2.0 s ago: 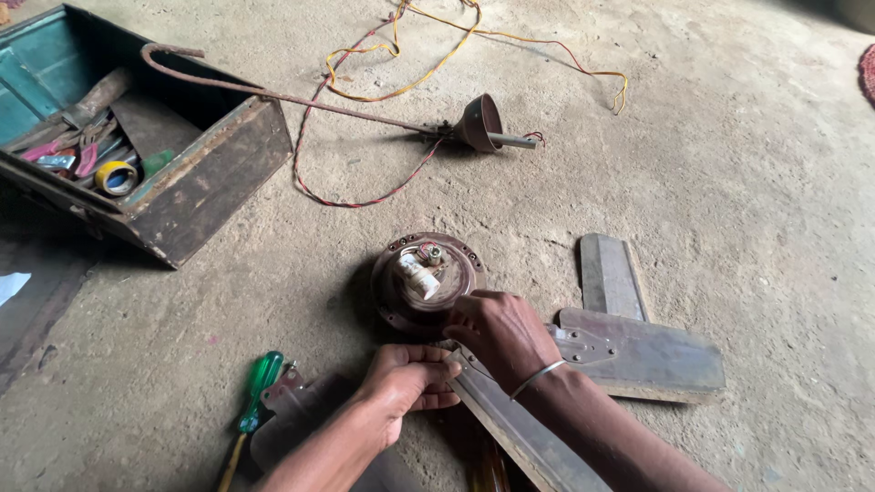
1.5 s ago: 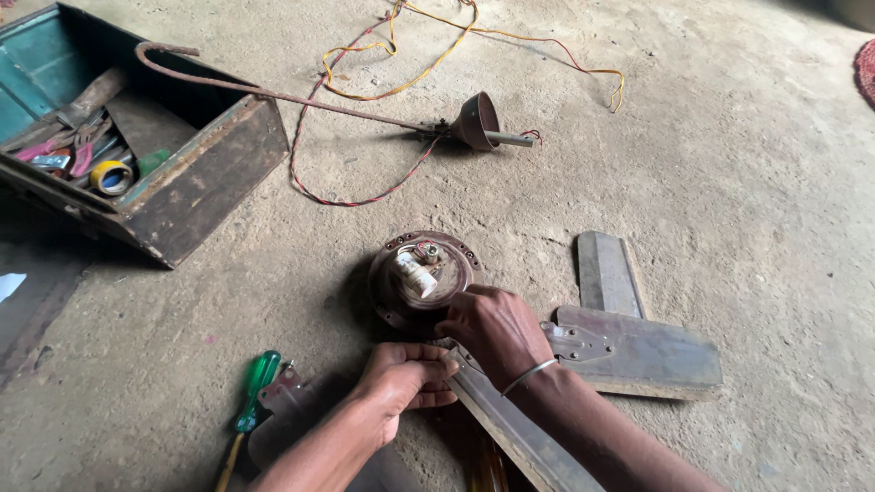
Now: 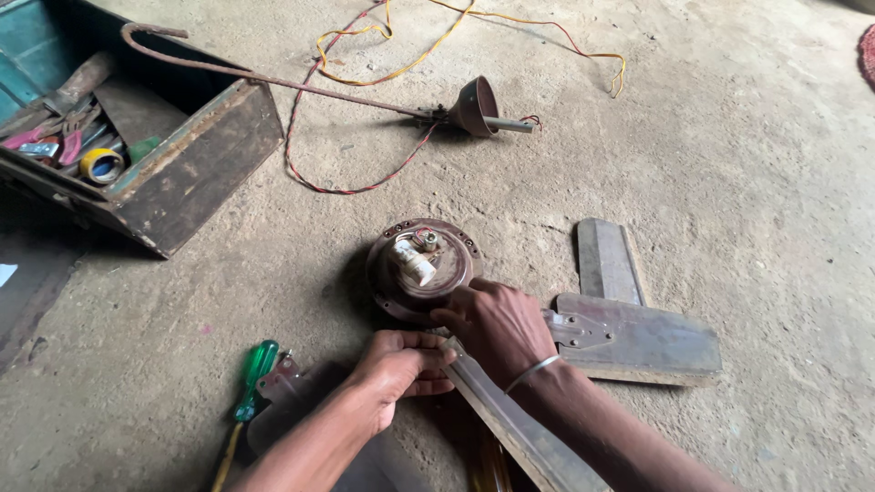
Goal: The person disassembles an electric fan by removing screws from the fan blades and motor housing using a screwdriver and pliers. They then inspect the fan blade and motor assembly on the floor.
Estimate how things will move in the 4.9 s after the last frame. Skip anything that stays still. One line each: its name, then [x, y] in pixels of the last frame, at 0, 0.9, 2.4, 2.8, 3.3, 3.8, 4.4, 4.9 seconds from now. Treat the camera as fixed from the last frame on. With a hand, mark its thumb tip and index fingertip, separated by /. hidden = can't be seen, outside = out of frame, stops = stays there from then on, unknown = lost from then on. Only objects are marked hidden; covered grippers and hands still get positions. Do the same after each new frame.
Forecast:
grey metal fan blade: [526, 428] [526, 437] [543, 408] [543, 408] [505, 450] [521, 436] [524, 424] [529, 420]
left hand: [452, 356]/[447, 352] [455, 354]/[447, 351] [457, 421]/[440, 388] [420, 403]/[432, 402] [438, 366]/[446, 353] [455, 328]/[461, 324] [446, 329]/[440, 315] [445, 321]/[452, 325]
right hand: [451, 319]/[458, 316] [443, 324]/[456, 313] [448, 390]/[448, 379] [441, 418]/[441, 401] [451, 379]/[446, 352] [476, 331]/[476, 322] [476, 313]/[477, 300] [479, 311]/[480, 300]

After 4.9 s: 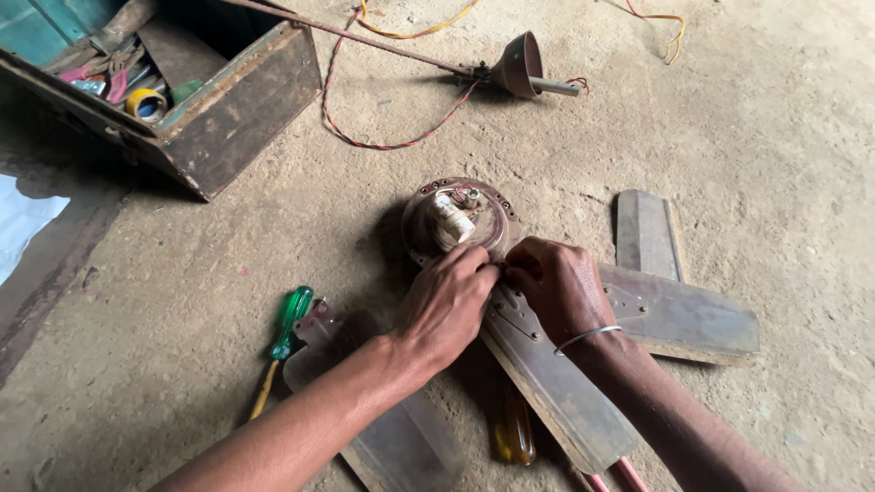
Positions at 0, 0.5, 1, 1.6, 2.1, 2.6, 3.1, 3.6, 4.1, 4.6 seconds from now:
grey metal fan blade: [554, 379] [549, 374] [548, 372] [548, 377] [548, 381] [539, 371] [539, 364] [538, 358] [536, 355] [533, 361]
left hand: [474, 279]/[482, 284] [478, 296]/[471, 302] [466, 291]/[486, 283] [467, 292]/[480, 287] [474, 286]/[483, 261] [461, 284]/[451, 280] [461, 284]/[460, 271] [463, 278]/[462, 273] [460, 293]/[462, 270] [463, 289]/[470, 274]

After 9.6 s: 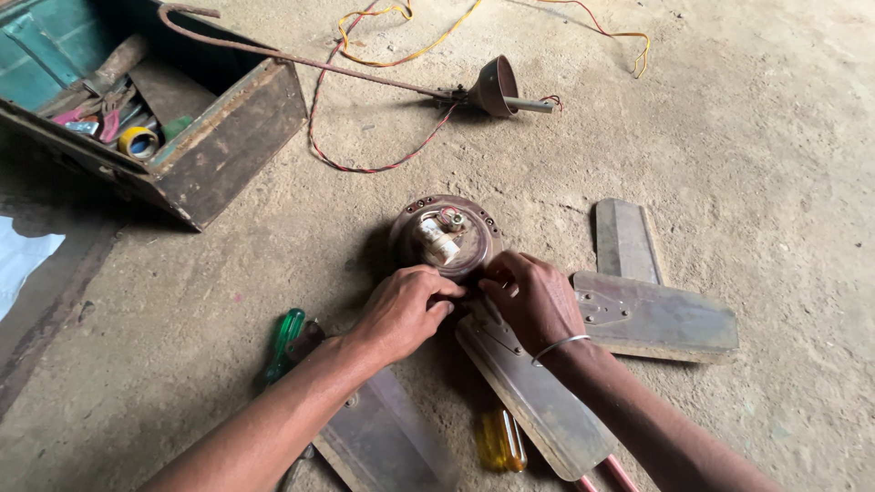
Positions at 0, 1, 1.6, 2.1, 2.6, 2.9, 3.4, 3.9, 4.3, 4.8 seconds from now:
grey metal fan blade: [533, 387] [534, 387] [534, 387] [532, 391] [530, 396] [532, 393] [550, 373] stops
green-handled screwdriver: [280, 353] [280, 353] [280, 353] [280, 353] [280, 353] [280, 353] [280, 353] [280, 353] [244, 420] [217, 432]
left hand: [448, 306]/[457, 289] [453, 314]/[459, 293] [449, 316]/[459, 295] [451, 313]/[461, 293] [448, 312]/[460, 294] [448, 315]/[460, 295] [417, 332]/[425, 301] [297, 424]/[303, 393] [224, 476]/[226, 434] [201, 457]/[200, 436]
right hand: [485, 286]/[491, 278] [487, 285]/[498, 280] [486, 285]/[495, 280] [488, 288]/[492, 278] [488, 285]/[497, 284] [486, 289]/[494, 284] [447, 335]/[444, 308] [317, 438]/[313, 399] outside/[223, 438] outside/[215, 441]

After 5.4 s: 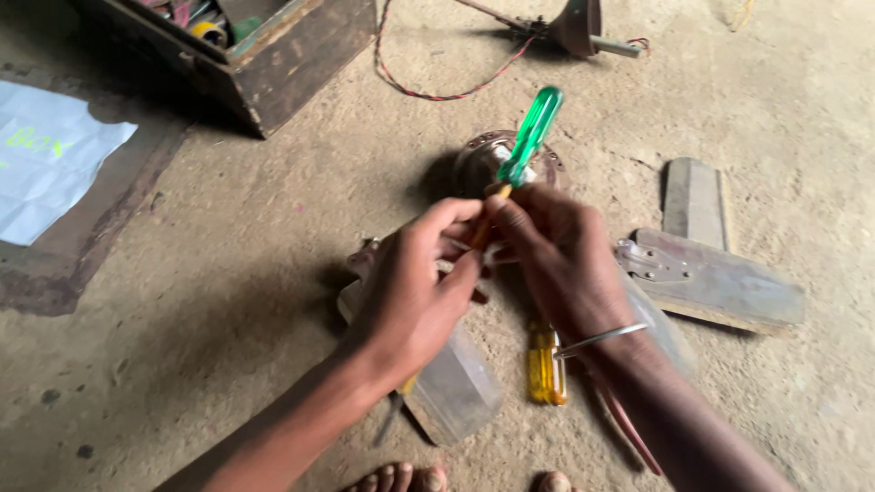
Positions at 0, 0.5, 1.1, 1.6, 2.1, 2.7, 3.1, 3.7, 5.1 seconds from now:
grey metal fan blade: [651, 328] [651, 328] [651, 328] [608, 316] [590, 308] [599, 312] [592, 312] [596, 309] [665, 290]
green-handled screwdriver: [488, 223] [652, 155] [642, 108] [609, 130] [612, 140] [601, 144] [598, 148] [596, 153] [626, 103]
left hand: [477, 256]/[494, 214] [599, 275]/[598, 271] [583, 229]/[580, 226] [550, 230]/[550, 214] [540, 229]/[541, 209] [548, 239]/[552, 220] [542, 238]/[546, 223] [546, 238]/[550, 224] [661, 117]/[642, 126]
right hand: [495, 204]/[481, 199] [723, 77]/[714, 79] [715, 52]/[728, 43] [689, 78]/[715, 23] [695, 73]/[722, 7] [670, 105]/[706, 68] [663, 101]/[702, 62] [659, 98]/outside [678, 81]/[694, 20]

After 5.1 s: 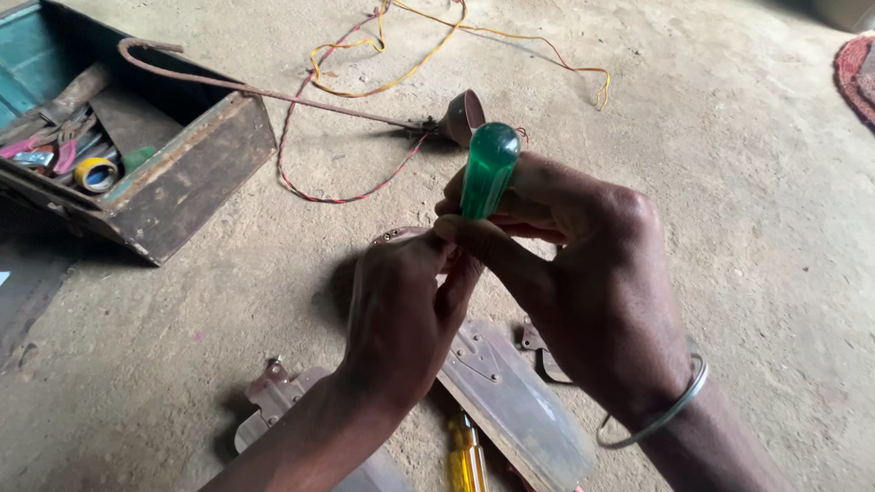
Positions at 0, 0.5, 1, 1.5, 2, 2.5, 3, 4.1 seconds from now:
green-handled screwdriver: [474, 219] [466, 228] [459, 228] [467, 224] [458, 217] [466, 211] [453, 240] [457, 233]
left hand: [480, 248]/[472, 253] [477, 249]/[480, 247] [483, 243]/[487, 226] [496, 237]/[510, 209] [475, 229]/[489, 209] [483, 258]/[484, 242] [484, 258]/[478, 245] [482, 252]/[482, 225]
right hand: [461, 240]/[463, 192] [472, 211]/[468, 116] [458, 226]/[456, 137] [459, 205]/[460, 126] [460, 186]/[451, 107] [431, 232]/[478, 148] [449, 236]/[461, 157] [448, 209]/[450, 118]

